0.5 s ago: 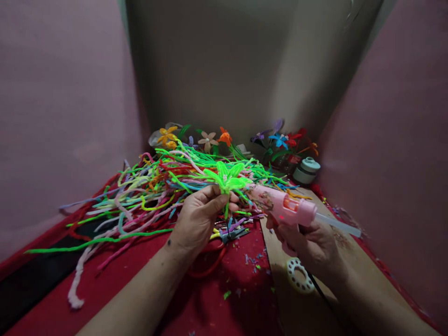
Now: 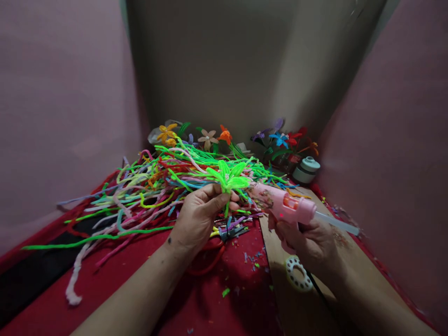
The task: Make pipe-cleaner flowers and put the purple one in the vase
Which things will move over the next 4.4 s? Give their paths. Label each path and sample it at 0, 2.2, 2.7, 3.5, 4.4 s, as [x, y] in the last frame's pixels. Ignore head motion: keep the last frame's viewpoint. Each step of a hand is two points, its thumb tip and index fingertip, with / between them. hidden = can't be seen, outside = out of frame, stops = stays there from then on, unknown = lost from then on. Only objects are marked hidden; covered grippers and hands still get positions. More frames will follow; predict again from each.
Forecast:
green pipe-cleaner flower: [228, 179] [224, 175] [232, 178] [248, 202] [244, 188]
pink hot glue gun: [286, 205] [306, 216] [337, 233] [352, 248] [352, 248]
left hand: [232, 194]/[233, 196] [233, 193]/[227, 192] [239, 200]/[233, 199] [253, 220]/[259, 218] [248, 206]/[241, 206]
right hand: [276, 223]/[272, 228] [309, 233]/[302, 217] [344, 242]/[337, 234] [267, 197]/[267, 202] [276, 201]/[278, 214]

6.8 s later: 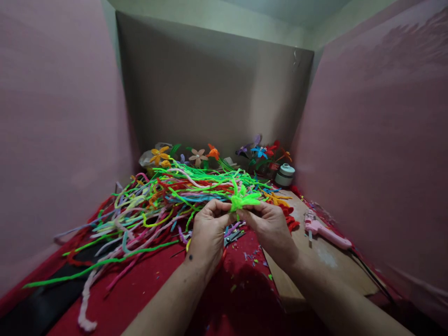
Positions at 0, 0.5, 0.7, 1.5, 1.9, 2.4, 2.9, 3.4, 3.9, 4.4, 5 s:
green pipe-cleaner flower: [239, 201] [243, 199] [244, 196] [243, 203] [247, 197] [246, 206] [246, 207] [249, 209] [247, 200] [238, 201] [239, 202]
left hand: [242, 214]/[229, 209] [240, 213]/[234, 208] [242, 213]/[234, 206] [243, 212]/[236, 210] [242, 212]/[236, 207] [245, 216]/[239, 218] [245, 219]/[236, 214] [239, 215]/[237, 211] [243, 211]/[238, 207] [246, 214]/[239, 218] [251, 213]/[241, 220]
right hand: [238, 212]/[236, 213] [237, 207]/[239, 204] [238, 206]/[241, 210] [242, 207]/[239, 221] [248, 207]/[238, 209] [246, 216]/[239, 223] [250, 217]/[236, 227] [250, 219]/[238, 227] [249, 210]/[243, 217] [249, 211]/[253, 209] [252, 216]/[252, 220]

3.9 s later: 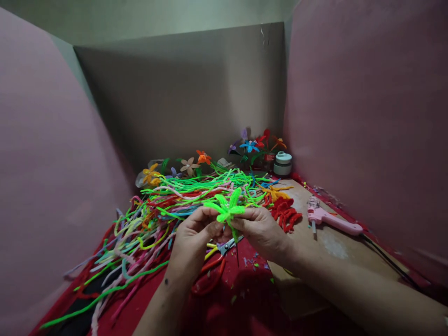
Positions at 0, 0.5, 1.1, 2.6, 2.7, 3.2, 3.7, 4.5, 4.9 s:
green pipe-cleaner flower: [227, 209] [220, 211] [218, 214] [215, 202] [218, 204] [201, 201] [206, 203] [210, 204] [222, 210]
white spool with holes: [289, 272] [289, 272] [289, 272] [291, 246] [284, 241] [238, 223] [244, 226] hidden hidden
left hand: [224, 222]/[220, 219] [229, 224]/[225, 228] [231, 223]/[224, 233] [223, 213]/[223, 215] [229, 216]/[227, 217] [214, 212]/[218, 211] [218, 214]/[220, 213] [224, 215]/[224, 214] [232, 222]/[234, 221]
right hand: [229, 221]/[224, 229] [231, 221]/[237, 217] [235, 226]/[234, 230] [296, 256]/[277, 222] [291, 252]/[272, 214] [248, 224]/[229, 200] [251, 222]/[230, 206] [240, 223]/[241, 230] [239, 220]/[241, 227]

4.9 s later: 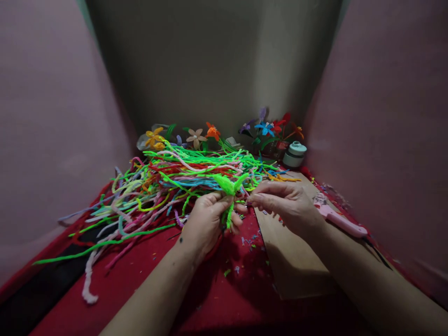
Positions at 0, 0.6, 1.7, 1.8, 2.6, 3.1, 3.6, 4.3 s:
green pipe-cleaner flower: [230, 187] [236, 195] [243, 194] [244, 194] [243, 194] [246, 195] [249, 202] [253, 207]
white spool with holes: hidden hidden hidden hidden hidden [260, 219] [262, 223] [263, 229]
left hand: [240, 200]/[240, 200] [250, 207]/[248, 214] [252, 209]/[246, 213] [253, 209]/[246, 213] [247, 207]/[247, 212] [247, 209]/[248, 213] [249, 216]/[246, 224] [250, 221]/[247, 233]
right hand: [251, 199]/[251, 207] [246, 204]/[245, 211] [252, 207]/[250, 215] [252, 206]/[251, 215] [251, 206]/[245, 211] [250, 207]/[247, 212] [249, 214]/[248, 214] [251, 223]/[254, 222]

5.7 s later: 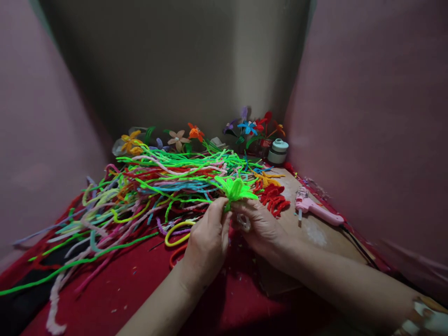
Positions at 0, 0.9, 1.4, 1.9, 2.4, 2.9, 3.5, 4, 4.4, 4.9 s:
green pipe-cleaner flower: [235, 190] [236, 193] [235, 193] [236, 196] [235, 192] [242, 196] [238, 193] [241, 198] [236, 193] [242, 196]
left hand: [227, 217]/[231, 204] [227, 216]/[233, 208] [226, 211]/[230, 211] [234, 213]/[231, 225] [229, 211]/[231, 221] [238, 215]/[237, 228] [233, 212]/[233, 227] [238, 216]/[238, 231] [231, 215]/[229, 228] [237, 216]/[237, 225]
right hand: [232, 206]/[237, 208] [233, 205]/[233, 199] [232, 208]/[232, 211] [233, 214]/[237, 217] [232, 208]/[231, 206] [239, 213]/[235, 210] [233, 209]/[235, 213] [240, 217]/[237, 215] [234, 207]/[234, 206] [238, 215]/[232, 210]

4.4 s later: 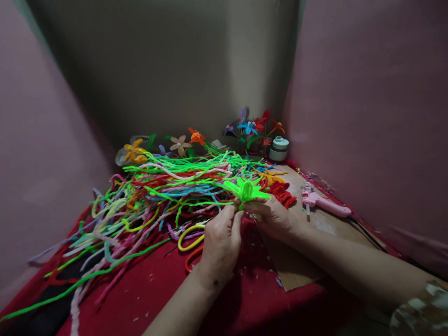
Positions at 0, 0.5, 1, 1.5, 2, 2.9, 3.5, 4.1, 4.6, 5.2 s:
green pipe-cleaner flower: [245, 192] [252, 195] [251, 187] [247, 186] [249, 184] [251, 181] [253, 167] [258, 164] [255, 183] [252, 188]
left hand: [243, 214]/[242, 226] [249, 214]/[250, 223] [244, 209]/[246, 210] [240, 206]/[242, 212] [249, 206]/[249, 217] [253, 206]/[251, 213] [249, 188]/[250, 196] [260, 183]/[260, 194] [244, 172]/[240, 192] [238, 181]/[240, 205]
right hand: [245, 206]/[245, 205] [250, 213]/[243, 209] [246, 202]/[244, 201] [246, 200]/[243, 199] [250, 200]/[249, 202] [254, 199]/[246, 203] [251, 182]/[251, 186] [258, 178]/[258, 188] [255, 192]/[254, 203] [256, 196]/[259, 205]

